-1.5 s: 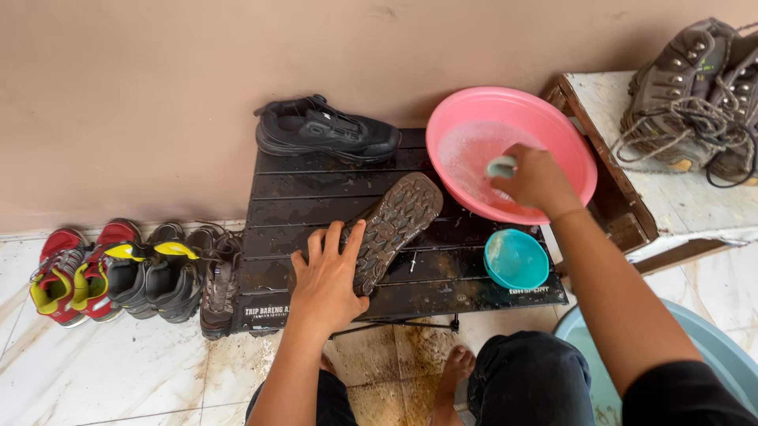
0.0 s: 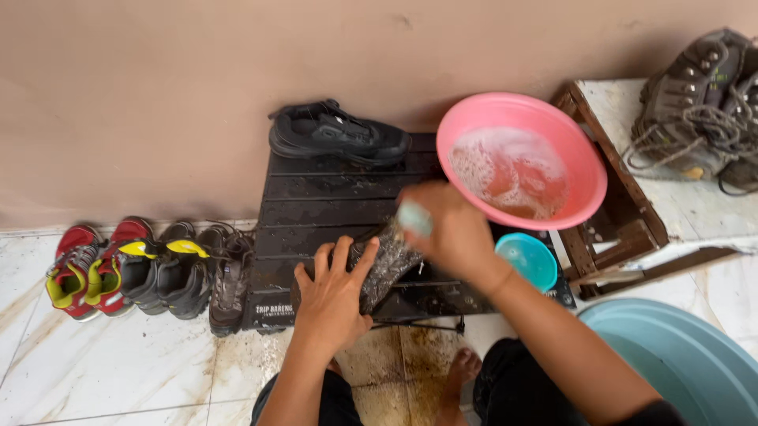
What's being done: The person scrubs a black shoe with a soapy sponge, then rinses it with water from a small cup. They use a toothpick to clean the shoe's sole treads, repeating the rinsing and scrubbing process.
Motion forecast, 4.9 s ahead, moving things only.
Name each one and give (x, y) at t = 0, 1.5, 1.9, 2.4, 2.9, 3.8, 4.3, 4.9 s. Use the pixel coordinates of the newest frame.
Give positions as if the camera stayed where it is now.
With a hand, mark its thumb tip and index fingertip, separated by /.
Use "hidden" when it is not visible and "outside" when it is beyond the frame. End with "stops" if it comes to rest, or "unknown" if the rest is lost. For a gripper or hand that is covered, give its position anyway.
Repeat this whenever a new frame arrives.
pale green scrub brush: (415, 220) (409, 220) (438, 192) (422, 205) (412, 223) (404, 245) (411, 241) (445, 198)
right hand: (406, 231)/(403, 196) (396, 234)/(400, 198) (426, 198)/(428, 169) (404, 215)/(414, 177) (397, 232)/(402, 200) (388, 253)/(383, 224) (398, 252)/(392, 221) (427, 205)/(431, 180)

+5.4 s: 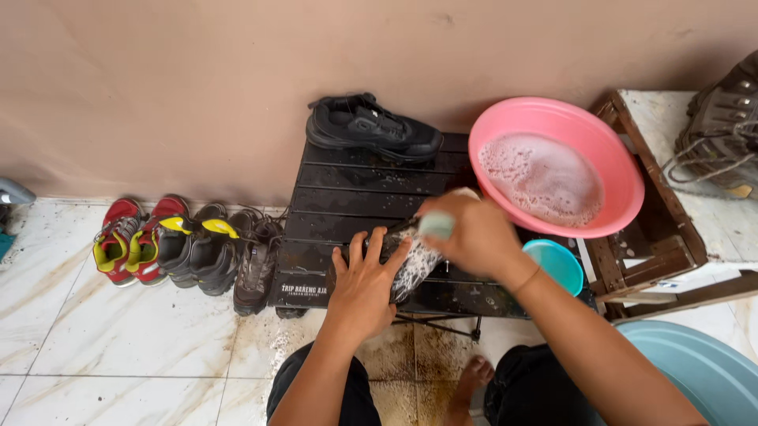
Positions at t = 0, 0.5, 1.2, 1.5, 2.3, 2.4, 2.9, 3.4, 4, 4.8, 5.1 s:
pale green scrub brush: (436, 226) (442, 227) (436, 252) (451, 240) (478, 213) (447, 255) (451, 251) (449, 261) (483, 218) (477, 226) (454, 246)
left hand: (385, 307)/(407, 242) (386, 306)/(408, 243) (389, 307)/(407, 242) (390, 307)/(408, 242) (408, 303)/(414, 244) stops
right hand: (423, 237)/(419, 206) (428, 239)/(426, 208) (421, 261)/(423, 237) (444, 239)/(451, 212) (464, 221)/(475, 196) (430, 264)/(429, 238) (433, 262)/(435, 231) (435, 272)/(430, 241) (466, 228)/(473, 207) (459, 236)/(468, 208) (442, 246)/(443, 221)

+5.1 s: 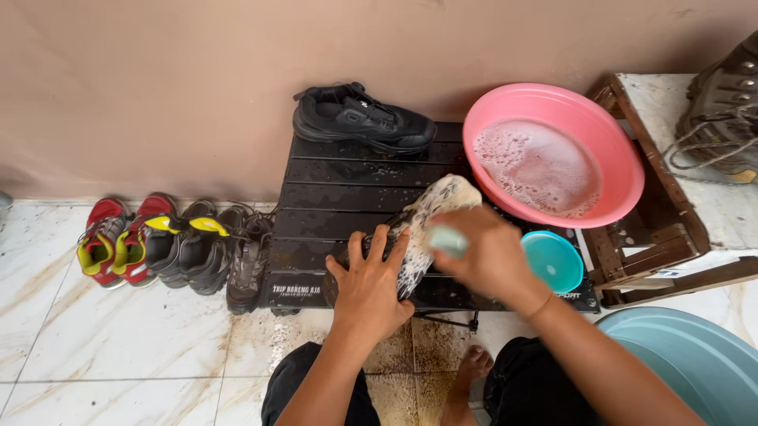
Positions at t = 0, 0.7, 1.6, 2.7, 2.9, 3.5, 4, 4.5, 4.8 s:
pale green scrub brush: (448, 240) (460, 230) (427, 249) (460, 228) (469, 222) (459, 220) (451, 203) (476, 188) (480, 188)
right hand: (436, 241)/(436, 215) (445, 242)/(446, 210) (414, 258)/(410, 234) (441, 230)/(456, 209) (441, 245)/(451, 217) (441, 230)/(453, 200) (431, 216)/(444, 186) (455, 193)/(472, 165) (467, 191)/(475, 170)

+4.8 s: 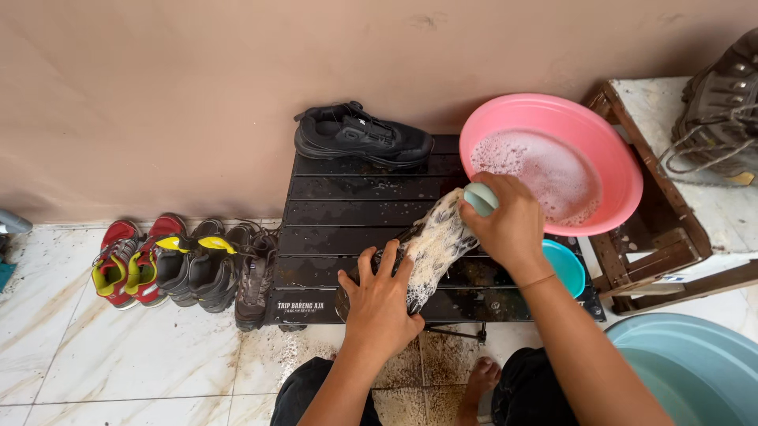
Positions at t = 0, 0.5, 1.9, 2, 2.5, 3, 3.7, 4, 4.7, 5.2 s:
black shoe: (415, 257) (402, 257) (401, 258) (394, 263) (398, 263) (394, 262) (397, 259) (400, 256) (398, 252) (396, 250)
pale green scrub brush: (480, 199) (526, 205) (474, 210) (438, 248) (458, 233) (480, 216) (478, 225) (479, 226) (476, 220) (472, 219)
left hand: (415, 318)/(409, 260) (392, 310)/(393, 256) (421, 287)/(407, 245) (414, 294)/(405, 247) (423, 292)/(408, 242) (418, 291)/(409, 242) (415, 290)/(405, 241) (415, 288)/(402, 236) (413, 293)/(401, 238) (409, 291)/(400, 236)
right hand: (467, 203)/(474, 181) (550, 191)/(529, 170) (446, 212)/(460, 192) (410, 262)/(420, 239) (435, 228)/(457, 215) (450, 213)/(471, 199) (452, 226)/(468, 211) (453, 226)/(470, 212) (449, 219)/(467, 202) (450, 219)/(464, 201)

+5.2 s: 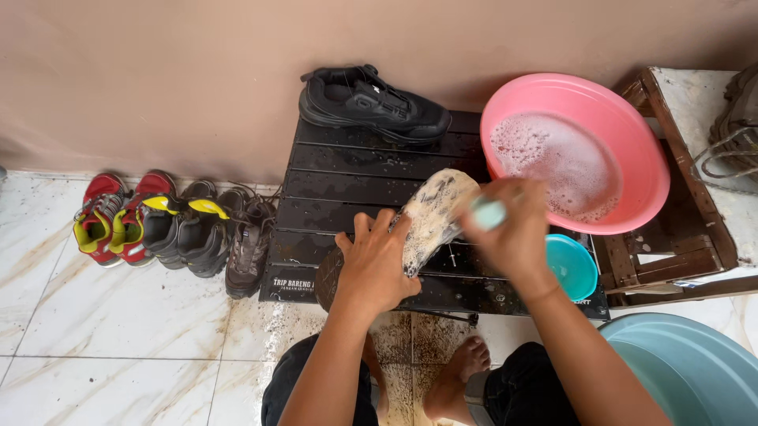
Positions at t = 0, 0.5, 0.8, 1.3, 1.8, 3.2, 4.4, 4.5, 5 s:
black shoe: (402, 238) (398, 241) (402, 240) (405, 243) (404, 248) (409, 254) (408, 256) (409, 251) (409, 248)
pale green scrub brush: (488, 213) (482, 231) (496, 205) (485, 203) (473, 203) (456, 182) (444, 210) (508, 181) (563, 206)
left hand: (412, 282)/(408, 222) (406, 285)/(407, 226) (408, 285)/(407, 225) (408, 292)/(401, 229) (413, 295)/(401, 235) (434, 291)/(385, 213) (427, 290)/(396, 214) (428, 295)/(412, 232) (426, 293)/(419, 237)
right hand: (463, 210)/(482, 193) (452, 227)/(477, 202) (469, 205)/(487, 188) (455, 207)/(474, 185) (447, 205)/(467, 186) (435, 187)/(453, 165) (416, 219)/(445, 197) (481, 172)/(514, 171) (624, 206)/(571, 178)

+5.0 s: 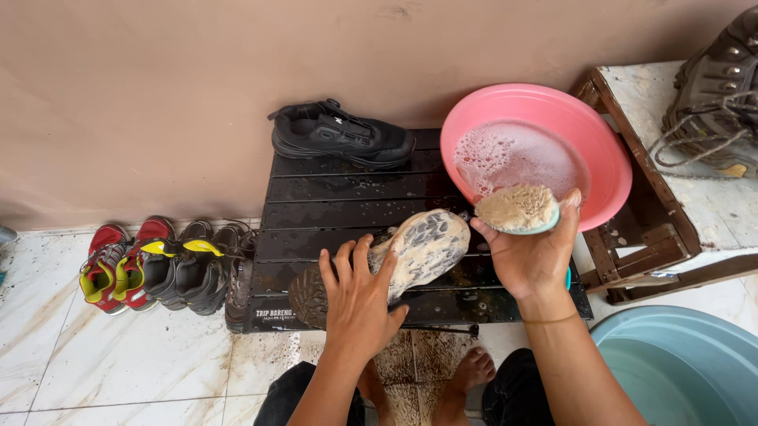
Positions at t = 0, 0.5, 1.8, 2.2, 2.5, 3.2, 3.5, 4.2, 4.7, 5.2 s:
black shoe: (384, 266) (383, 276) (381, 253) (378, 253) (380, 254) (373, 261) (378, 255) stops
pale green scrub brush: (518, 209) (510, 210) (459, 238) (460, 237) (464, 241) (448, 241) (438, 239) (449, 226) (441, 233) (424, 252)
left hand: (406, 308)/(391, 255) (406, 299)/(408, 254) (414, 307)/(402, 254) (421, 316)/(412, 252) (383, 289)/(385, 220) (354, 289)/(376, 230) (366, 289)/(378, 234) (364, 279)/(385, 236) (362, 275)/(381, 235) (362, 271)/(380, 231)
right hand: (570, 203)/(524, 181) (548, 194)/(517, 185) (457, 221)/(451, 214) (446, 228)/(455, 217) (447, 229)/(460, 217) (418, 248)/(457, 218) (414, 247)/(444, 223) (431, 235)/(444, 208) (424, 239)/(442, 216) (406, 259)/(421, 234)

